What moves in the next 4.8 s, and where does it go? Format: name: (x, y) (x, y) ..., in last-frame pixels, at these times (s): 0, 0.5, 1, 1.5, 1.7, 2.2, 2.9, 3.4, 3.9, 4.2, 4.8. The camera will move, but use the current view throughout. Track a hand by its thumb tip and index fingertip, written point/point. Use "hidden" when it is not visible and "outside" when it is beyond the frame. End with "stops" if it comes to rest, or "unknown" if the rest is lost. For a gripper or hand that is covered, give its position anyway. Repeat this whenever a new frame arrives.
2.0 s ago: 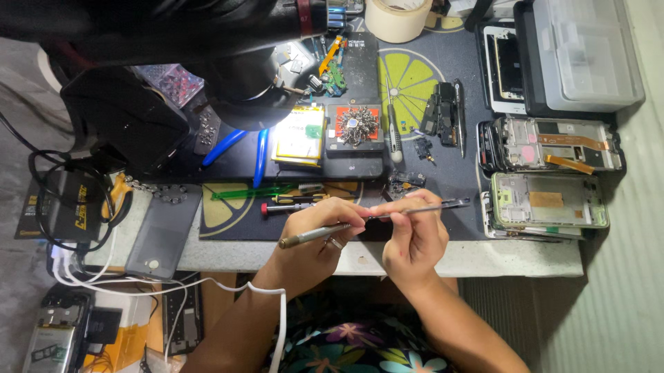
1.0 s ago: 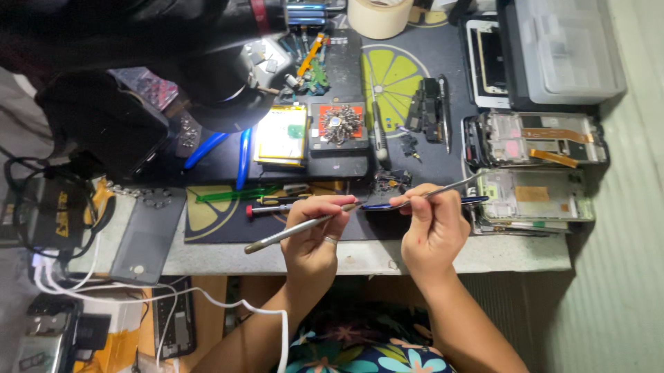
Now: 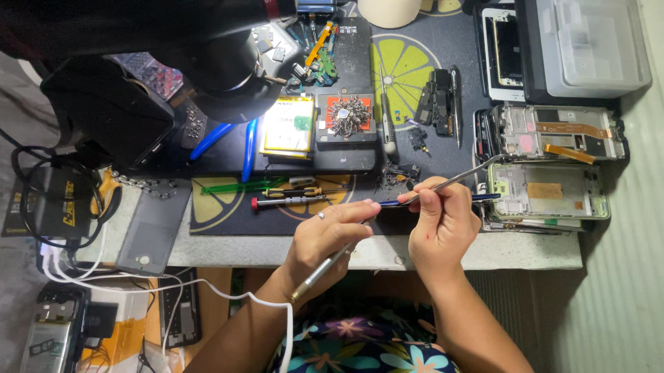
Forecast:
silver craft knife with brass end: (330, 261) (313, 235) (316, 212) (319, 245) (329, 251) (342, 221) (391, 248) (405, 241) (329, 243) (209, 269) (368, 252)
long metal pry tool: (451, 180) (455, 176) (453, 179) (457, 177) (459, 177) (463, 173) (463, 173) (458, 176) (465, 173) stops
left hand: (361, 230)/(364, 228) (361, 221)/(360, 218) (359, 216)/(350, 207) (362, 233)/(358, 230) (372, 232)/(366, 230) (372, 234)/(366, 220) (383, 218)/(389, 205) (391, 209)/(390, 208) (329, 218)/(337, 204) (249, 220)/(235, 221) (363, 230)/(362, 220)

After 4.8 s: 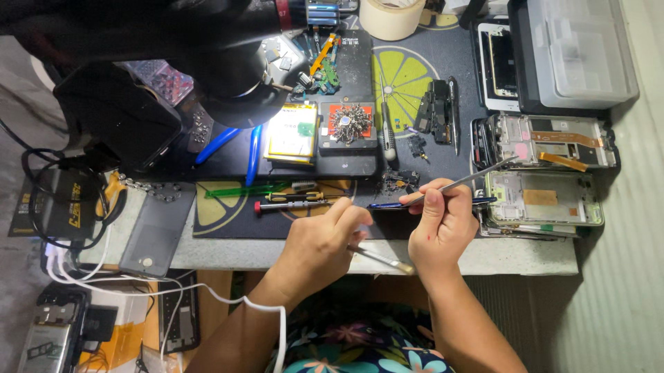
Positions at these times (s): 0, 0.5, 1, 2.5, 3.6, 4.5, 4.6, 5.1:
silver craft knife with brass end: (368, 254) (295, 225) (326, 239) (349, 216) (321, 238) (336, 254) (334, 249) (319, 219)
long metal pry tool: (464, 180) (462, 179) (463, 179) (443, 210) (445, 177) stops
left hand: (364, 232)/(363, 222) (341, 222)/(341, 221) (370, 231)/(361, 220) (382, 216)/(369, 201) (354, 220)/(350, 210) (366, 223)/(359, 218) (366, 223)/(360, 216) (363, 216)/(352, 209)
right hand: (434, 188)/(428, 191) (435, 186)/(428, 190) (435, 186)/(428, 190) (425, 204)/(420, 200) (421, 181)/(415, 188) (422, 183)/(416, 191) stops

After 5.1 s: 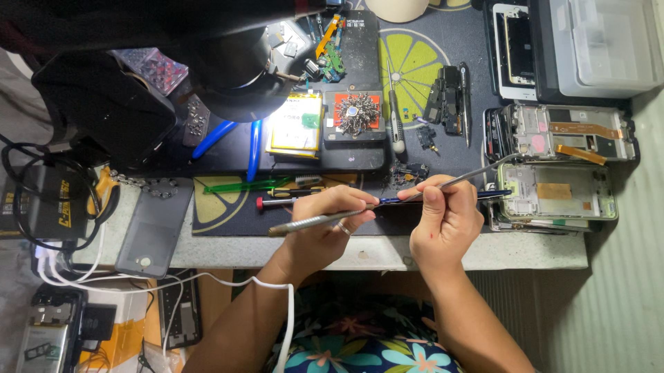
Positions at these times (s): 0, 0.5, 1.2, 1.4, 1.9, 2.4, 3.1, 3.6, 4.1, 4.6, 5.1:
silver craft knife with brass end: (325, 219) (316, 209) (328, 234) (338, 247) (351, 251) (329, 224) (310, 196) (326, 250) (342, 258) (377, 268) (320, 213)
long metal pry tool: (460, 178) (460, 179) (461, 177) (463, 178) (464, 181) (462, 184) (462, 185) (464, 187) (462, 191) stops
left hand: (372, 215)/(360, 208) (365, 213)/(354, 203) (373, 217)/(361, 210) (378, 221)/(367, 217) (383, 222)/(374, 218) (377, 215)/(365, 208) (350, 200)/(340, 193) (373, 222)/(358, 218) (383, 228)/(370, 223) (385, 230)/(379, 234) (371, 214)/(359, 205)

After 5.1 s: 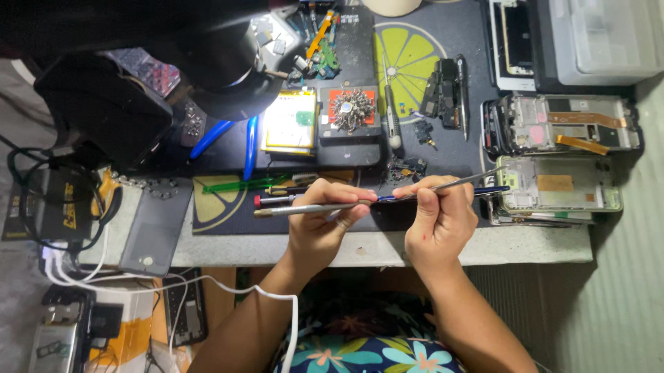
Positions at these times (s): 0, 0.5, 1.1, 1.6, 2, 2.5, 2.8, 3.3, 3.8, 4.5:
silver craft knife with brass end: (313, 208) (311, 196) (360, 240) (369, 192) (363, 194) (343, 216) (305, 219) (309, 225) (329, 261) (312, 211)
long metal pry tool: (451, 184) (450, 186) (451, 188) (451, 182) (442, 206) (429, 211) (445, 192) (442, 173) (441, 165) (447, 166)
left hand: (365, 208)/(352, 199) (359, 203)/(347, 196) (391, 220)/(377, 215) (392, 207)/(374, 201) (387, 208)/(374, 201) (380, 213)/(371, 211) (354, 214)/(342, 205) (357, 215)/(347, 207) (370, 221)/(356, 221) (359, 211)/(349, 201)
right hand: (424, 181)/(416, 189) (423, 182)/(414, 191) (425, 186)/(412, 193) (422, 184)/(413, 192) (425, 199)/(412, 201) (412, 203)/(407, 205) (421, 188)/(416, 196) (417, 175)/(412, 184) stops

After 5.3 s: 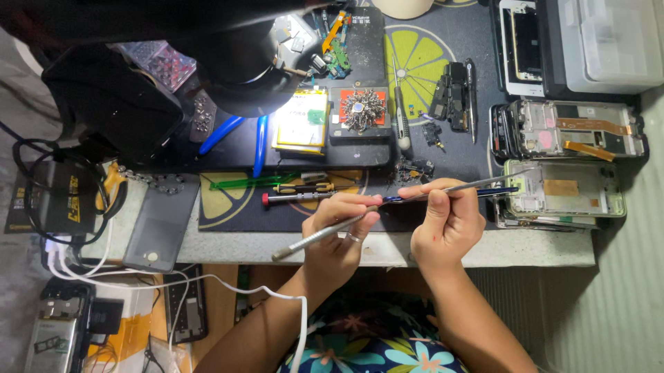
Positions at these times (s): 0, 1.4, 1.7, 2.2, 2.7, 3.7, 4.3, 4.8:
silver craft knife with brass end: (327, 232) (345, 199) (340, 209) (339, 219) (326, 214) (329, 217) (325, 180) (340, 232)
long metal pry tool: (464, 186) (451, 204) (452, 207) (454, 211) (447, 184) (456, 171) stops
left hand: (374, 216)/(363, 210) (386, 205)/(373, 203) (384, 203)/(371, 201) (384, 209)/(370, 206) (373, 205)/(360, 201) (378, 202)/(365, 199) (373, 189)/(361, 190) (383, 210)/(371, 207)
right hand: (439, 185)/(431, 190) (433, 202)/(427, 197) (435, 199)/(427, 197) (430, 203)/(421, 201) (427, 183)/(419, 186) (420, 180)/(415, 182) stops

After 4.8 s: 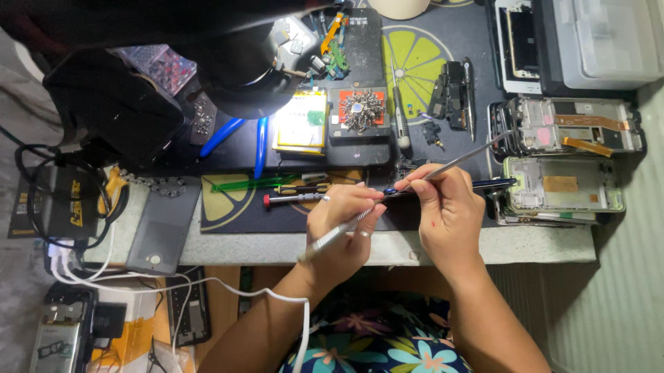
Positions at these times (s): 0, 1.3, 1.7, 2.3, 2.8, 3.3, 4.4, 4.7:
silver craft knife with brass end: (339, 230) (319, 225) (330, 224) (332, 233) (328, 224) (366, 242) (417, 224) (386, 210)
long metal pry tool: (452, 164) (448, 162) (449, 161) (449, 161) (451, 155) (451, 177) (589, 147) (570, 161)
dark blue smartphone: (448, 188) (442, 186) (443, 185) (443, 184) (444, 181) (448, 191) (513, 168) (497, 164)
left hand: (382, 207)/(370, 205) (367, 202)/(355, 200) (377, 203)/(361, 202) (378, 205)/(361, 204) (375, 204)/(357, 199) (380, 209)/(383, 205) (433, 195)/(459, 174) (410, 184)/(426, 183)
right hand: (417, 174)/(414, 178) (413, 173)/(408, 179) (413, 173)/(406, 179) (412, 171)/(407, 178) (414, 166)/(410, 174) (416, 183)/(410, 188) (553, 159)/(534, 153) (535, 166)/(522, 152)

